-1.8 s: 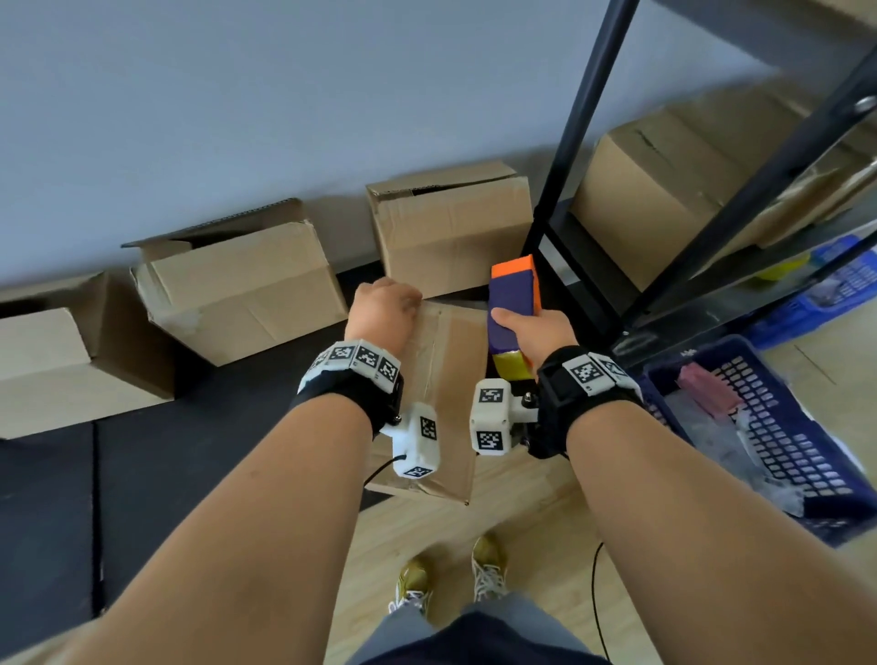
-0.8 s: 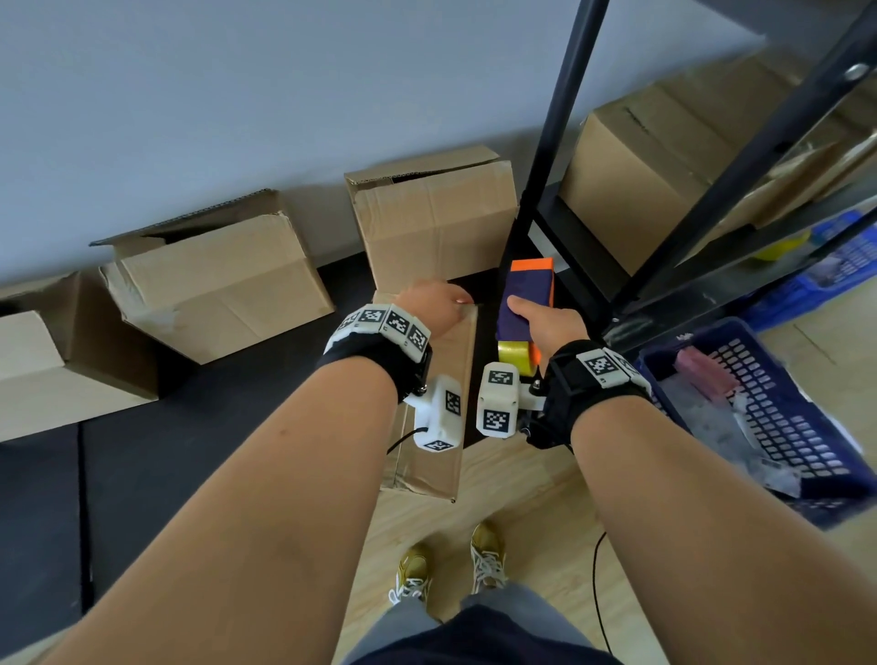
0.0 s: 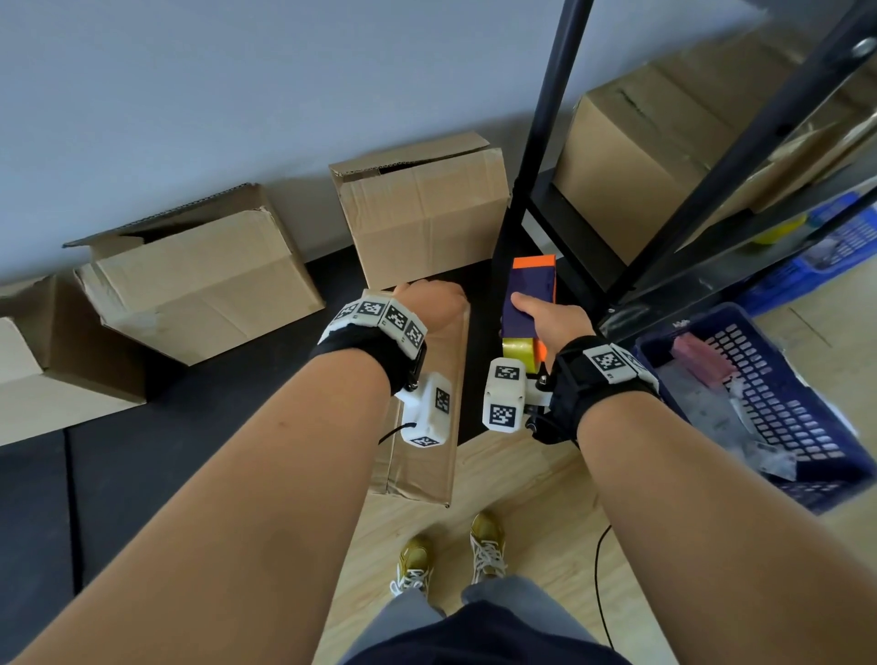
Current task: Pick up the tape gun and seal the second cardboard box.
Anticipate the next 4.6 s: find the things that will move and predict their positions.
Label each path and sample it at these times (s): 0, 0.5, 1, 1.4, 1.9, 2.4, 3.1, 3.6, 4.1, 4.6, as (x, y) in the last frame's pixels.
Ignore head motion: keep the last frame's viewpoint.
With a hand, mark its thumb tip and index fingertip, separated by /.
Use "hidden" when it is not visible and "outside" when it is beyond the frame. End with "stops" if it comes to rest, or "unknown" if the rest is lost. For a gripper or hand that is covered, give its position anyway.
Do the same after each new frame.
purple and orange tape gun: (528, 311) (510, 310) (492, 311) (489, 304) (464, 261) (439, 309) (510, 328) (522, 365) (529, 390) (552, 417)
small cardboard box: (423, 391) (419, 391) (409, 391) (395, 390) (370, 373) (342, 387) (343, 381) (367, 377) stops
left hand: (453, 306)/(460, 304) (455, 301)/(445, 280) (381, 311)/(370, 287) (350, 336)/(315, 319) (296, 378)/(258, 350) (323, 411)/(350, 362) (379, 413)/(374, 371) (386, 285)/(444, 334) (423, 339)/(446, 355) (395, 335)/(411, 356)
right hand: (506, 298)/(519, 319) (487, 296)/(499, 317) (469, 297)/(491, 312) (465, 295)/(476, 305) (442, 271)/(458, 274) (417, 315)/(436, 313) (492, 338)/(499, 334) (530, 353)/(528, 368) (527, 367)/(517, 383) (543, 396)/(563, 420)

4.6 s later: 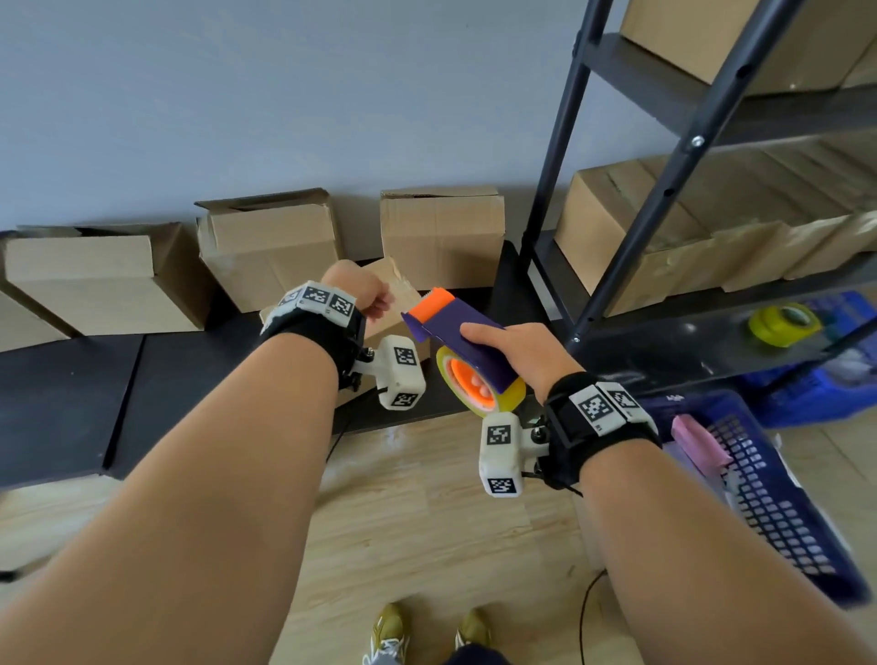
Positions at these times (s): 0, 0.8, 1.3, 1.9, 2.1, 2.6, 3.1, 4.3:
purple and orange tape gun: (466, 350) (500, 360) (464, 340) (459, 339) (459, 344) (454, 346) (452, 347) (462, 365)
left hand: (382, 289)/(386, 298) (381, 249)/(373, 263) (388, 245)/(387, 252) (389, 250)/(386, 258) (392, 253)/(385, 263) (393, 253)/(369, 245) (389, 257)/(391, 245) (419, 295)/(406, 267)
right hand: (462, 331)/(475, 356) (490, 327)/(504, 368) (462, 316)/(470, 354) (454, 314)/(461, 354) (455, 320)/(465, 361) (450, 321)/(461, 358) (452, 323)/(462, 355) (458, 344)/(470, 367)

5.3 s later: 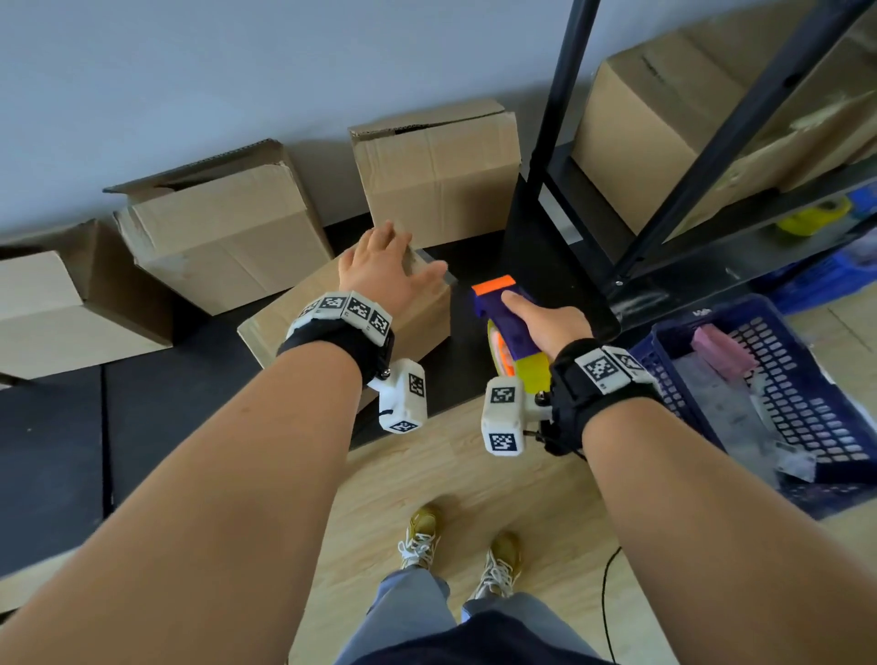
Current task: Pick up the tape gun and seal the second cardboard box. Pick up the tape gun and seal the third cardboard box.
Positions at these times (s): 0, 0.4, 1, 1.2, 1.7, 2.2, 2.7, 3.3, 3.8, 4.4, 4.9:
purple and orange tape gun: (511, 333) (517, 325) (484, 258) (481, 269) (482, 275) (482, 281) (481, 283) (503, 278) (555, 275) (595, 311) (620, 322)
small cardboard box: (348, 326) (344, 329) (375, 357) (370, 356) (380, 355) (380, 351) (381, 353) (387, 350) (423, 335) (472, 295) (505, 284)
left hand: (443, 265)/(408, 227) (433, 257)/(401, 222) (395, 284)/(379, 251) (395, 288)/(375, 256) (391, 288)/(363, 258) (386, 269)/(384, 243) (385, 276)/(426, 263) (379, 266)/(392, 257) (357, 272)/(349, 278) (406, 292)/(387, 312) (449, 310)/(413, 259)
right hand: (506, 292)/(526, 324) (513, 283)/(536, 319) (457, 256)/(469, 256) (450, 263)/(469, 268) (453, 266)/(467, 271) (453, 271)/(473, 279) (452, 271)/(472, 281) (475, 262)/(497, 275) (523, 267)/(540, 273) (567, 300)/(581, 307) (586, 311)/(596, 316)

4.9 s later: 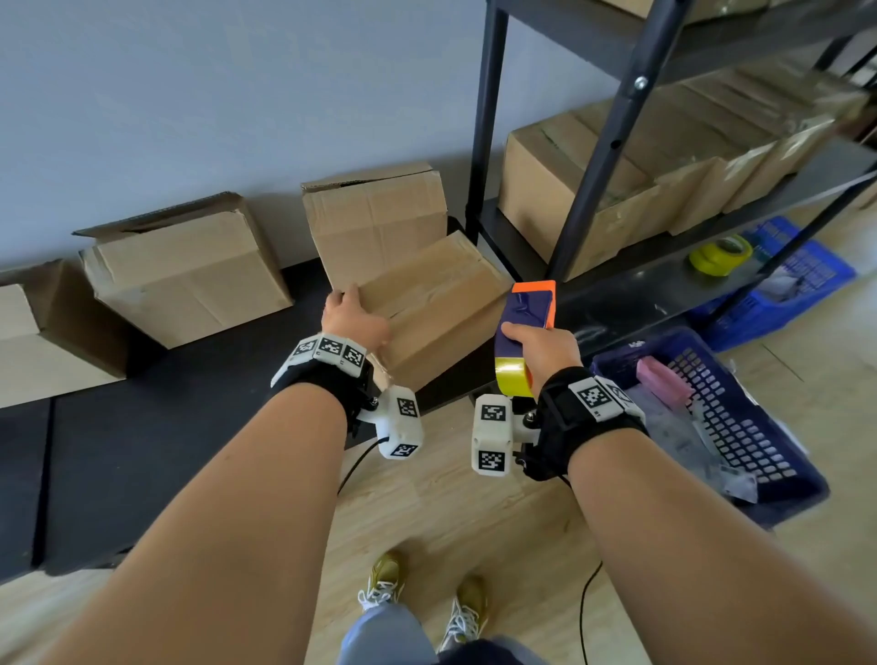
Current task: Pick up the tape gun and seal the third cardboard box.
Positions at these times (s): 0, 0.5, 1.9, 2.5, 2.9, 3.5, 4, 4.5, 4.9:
purple and orange tape gun: (523, 336) (548, 337) (451, 205) (439, 181) (440, 181) (428, 171) (396, 242) (368, 288) (354, 289)
small cardboard box: (429, 308) (457, 309) (482, 265) stops
small cardboard box: (377, 224) (377, 224) (377, 224) (373, 213) (374, 213) (355, 241) (337, 301) (339, 335) (344, 335)
left hand: (379, 332)/(350, 289) (443, 321)/(417, 332) (329, 211)/(335, 181) (355, 207)/(352, 197) (365, 205)/(355, 188) (360, 233)/(330, 220) (347, 294)/(318, 296) (308, 332)/(319, 323) (291, 304)/(305, 270)
right hand: (493, 327)/(506, 333) (528, 330)/(536, 337) (437, 210)/(444, 212) (424, 180)/(433, 184) (425, 182)/(436, 185) (415, 178)/(420, 181) (389, 249)/(388, 250) (357, 283)/(359, 292) (345, 273)/(356, 292)

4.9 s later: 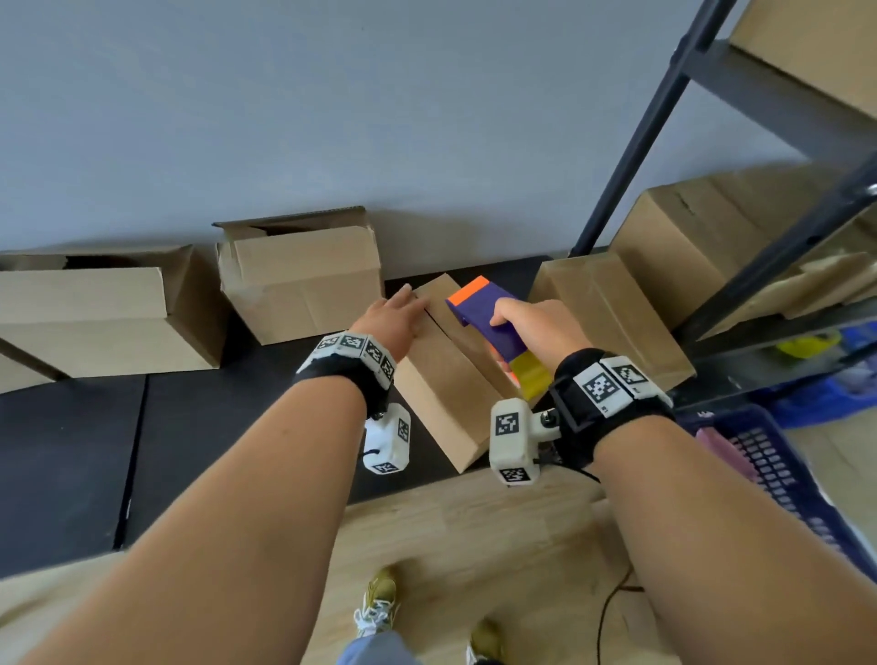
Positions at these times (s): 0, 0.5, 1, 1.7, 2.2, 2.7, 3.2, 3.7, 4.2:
purple and orange tape gun: (499, 336) (469, 334) (470, 335) (477, 328) (493, 352) (482, 352) (483, 351) (479, 347) (492, 355)
left hand: (409, 329)/(425, 297) (408, 314)/(422, 310) (421, 279)/(427, 308) (416, 280)/(414, 283) (404, 279)/(409, 289) (396, 288)/(397, 290) (404, 305)/(405, 300) (408, 316)/(428, 310) (424, 332)/(428, 301)
right hand: (497, 320)/(497, 338) (468, 291)/(484, 335) (475, 302)/(490, 341) (468, 288)/(489, 324) (480, 318)/(508, 353) (473, 313)/(503, 333) (475, 311)/(501, 334) (467, 301)/(490, 331) (488, 326)/(492, 354)

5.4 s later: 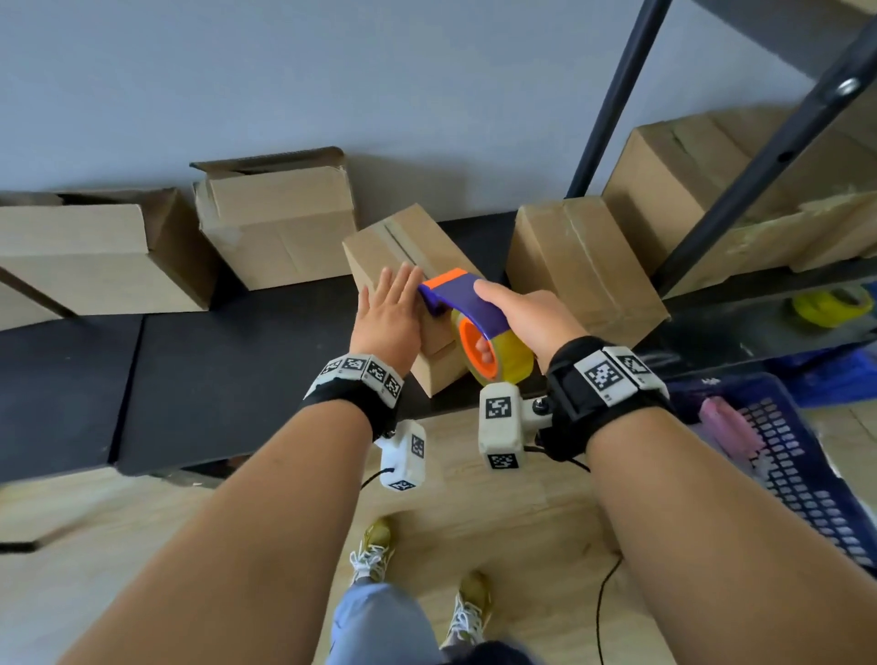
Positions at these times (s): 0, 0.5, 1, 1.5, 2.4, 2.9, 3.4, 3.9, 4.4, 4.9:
purple and orange tape gun: (480, 324) (482, 321) (524, 369) (524, 384) (519, 390) (531, 404) (515, 393) (518, 406) (549, 393) (515, 311)
left hand: (409, 302)/(413, 263) (422, 286)/(434, 258) (426, 284)/(436, 257) (421, 282)/(415, 251) (459, 303)/(461, 276) (462, 302)/(464, 276) (489, 328)/(475, 281) (485, 328)/(473, 281) (482, 326)/(469, 277) (434, 296)/(430, 266)
right hand: (471, 284)/(478, 328) (476, 289)/(481, 323) (515, 340)/(524, 366) (521, 360)/(535, 390) (507, 367)/(523, 394) (517, 384)/(529, 405) (500, 371)/(520, 390) (503, 375)/(515, 393) (530, 360)/(541, 382) (496, 303)/(501, 321)

